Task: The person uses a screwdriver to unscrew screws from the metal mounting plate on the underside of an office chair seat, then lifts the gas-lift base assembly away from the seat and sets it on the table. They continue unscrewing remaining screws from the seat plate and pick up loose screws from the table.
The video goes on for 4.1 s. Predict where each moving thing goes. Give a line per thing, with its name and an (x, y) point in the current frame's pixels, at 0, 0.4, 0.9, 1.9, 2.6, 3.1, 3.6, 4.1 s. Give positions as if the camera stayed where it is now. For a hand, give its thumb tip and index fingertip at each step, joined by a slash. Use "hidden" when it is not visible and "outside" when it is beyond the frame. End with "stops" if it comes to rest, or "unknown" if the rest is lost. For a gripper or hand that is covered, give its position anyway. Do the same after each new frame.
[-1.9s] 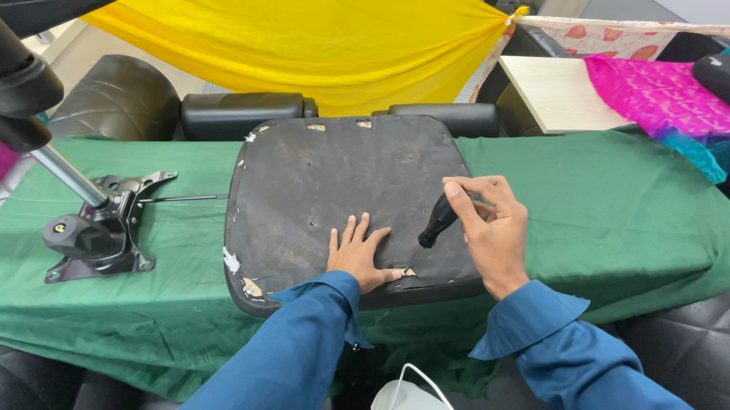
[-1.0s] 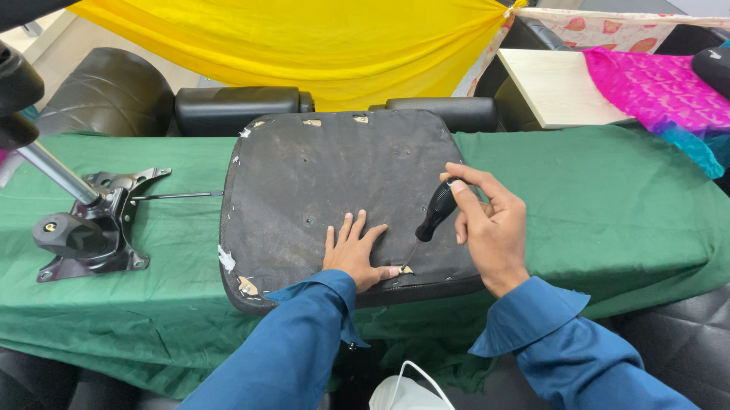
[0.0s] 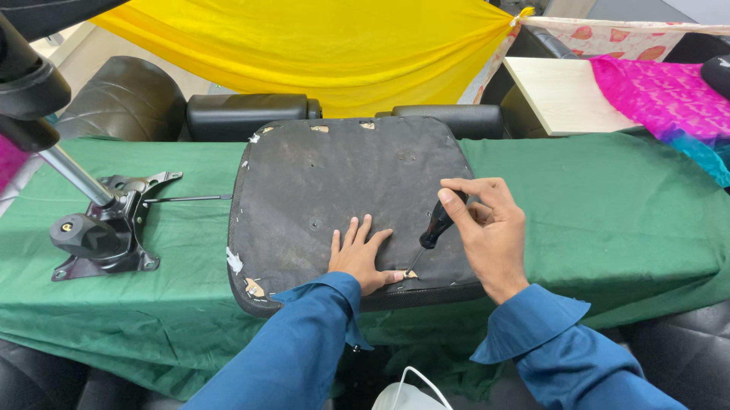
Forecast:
left hand: (404, 279)/(389, 229) (403, 279)/(388, 230) (390, 283)/(368, 228) unknown
right hand: (443, 192)/(444, 178) (446, 196)/(445, 188) (456, 199)/(450, 191) (455, 205)/(448, 183) (438, 205)/(437, 191) (454, 200)/(444, 186) (447, 202)/(447, 179) (439, 201)/(442, 181)

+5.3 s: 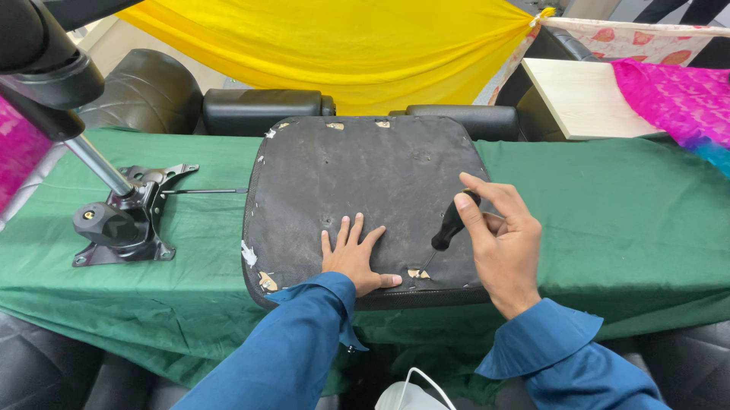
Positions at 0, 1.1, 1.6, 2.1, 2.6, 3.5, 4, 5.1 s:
right hand: (462, 201)/(463, 180) (460, 199)/(459, 185) (460, 202)/(461, 187) (458, 201)/(459, 189) (462, 202)/(463, 192) (470, 204)/(466, 187) (468, 196)/(468, 181) (488, 198)/(480, 185)

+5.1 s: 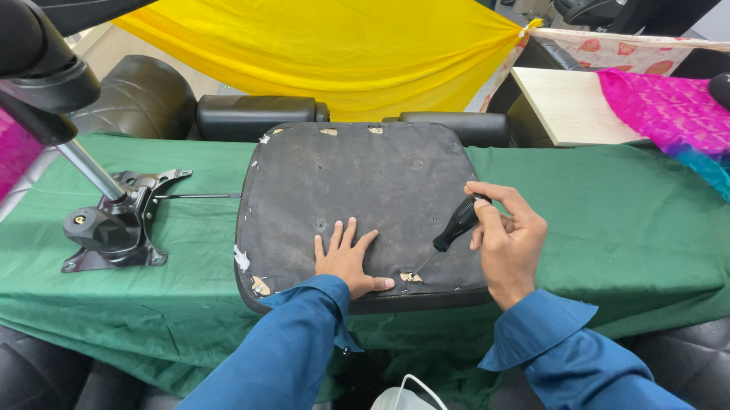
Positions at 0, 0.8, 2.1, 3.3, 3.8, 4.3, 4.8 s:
black-handled screwdriver: (448, 236) (430, 224) (400, 222) (423, 224) (429, 228) (434, 237) (433, 238)
right hand: (477, 201)/(470, 188) (425, 187)/(425, 173) (385, 193)/(375, 181) (413, 192)/(411, 175) (427, 196)/(428, 178) (444, 205)/(444, 191) (445, 209)/(443, 193)

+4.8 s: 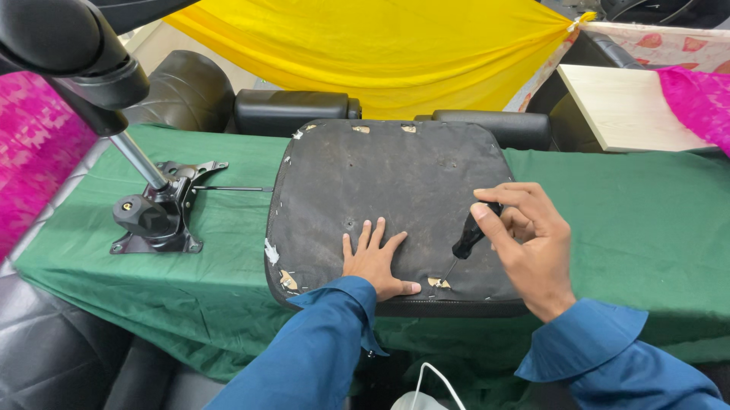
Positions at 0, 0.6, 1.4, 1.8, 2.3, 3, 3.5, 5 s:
black-handled screwdriver: (467, 241) (475, 242) (477, 209) (456, 223) stops
right hand: (481, 212)/(480, 195) (493, 214)/(497, 191) (524, 212)/(524, 205) (488, 241)/(495, 230) (436, 279)/(439, 277) (438, 283)/(444, 281) (439, 285)/(442, 281) (433, 287)/(438, 279)

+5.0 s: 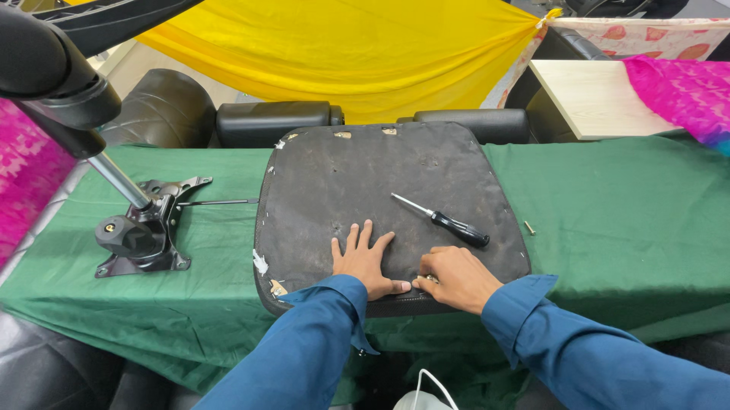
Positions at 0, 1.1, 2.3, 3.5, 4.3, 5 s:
right hand: (419, 284)/(424, 275) (429, 281)/(425, 278) (421, 277)/(437, 277) (440, 276)/(432, 277) (538, 245)/(541, 237) (539, 241)/(543, 235)

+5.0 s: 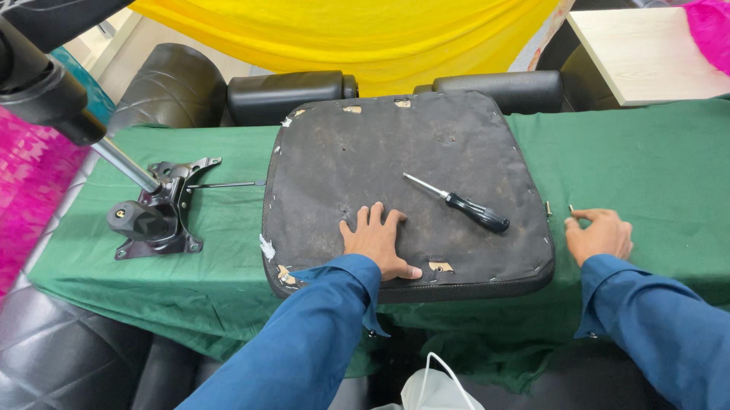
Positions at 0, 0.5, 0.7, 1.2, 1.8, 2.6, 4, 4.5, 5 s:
black-handled screwdriver: (459, 203) (460, 203) (463, 202) (433, 236) (365, 267) (333, 274) (360, 257) (357, 261) (349, 262)
left hand: (419, 278)/(402, 216) (409, 277)/(394, 214) (396, 279)/(381, 217) (384, 285)/(366, 231) (381, 285)/(367, 235) (378, 276)/(361, 242) stops
right hand: (570, 217)/(575, 211) (472, 221)/(482, 202) (476, 211)/(483, 192) (446, 188)/(468, 159) (374, 228)/(383, 199) (348, 239)/(340, 203) (383, 207)/(371, 187) (383, 205)/(365, 190) (377, 210)/(363, 185)

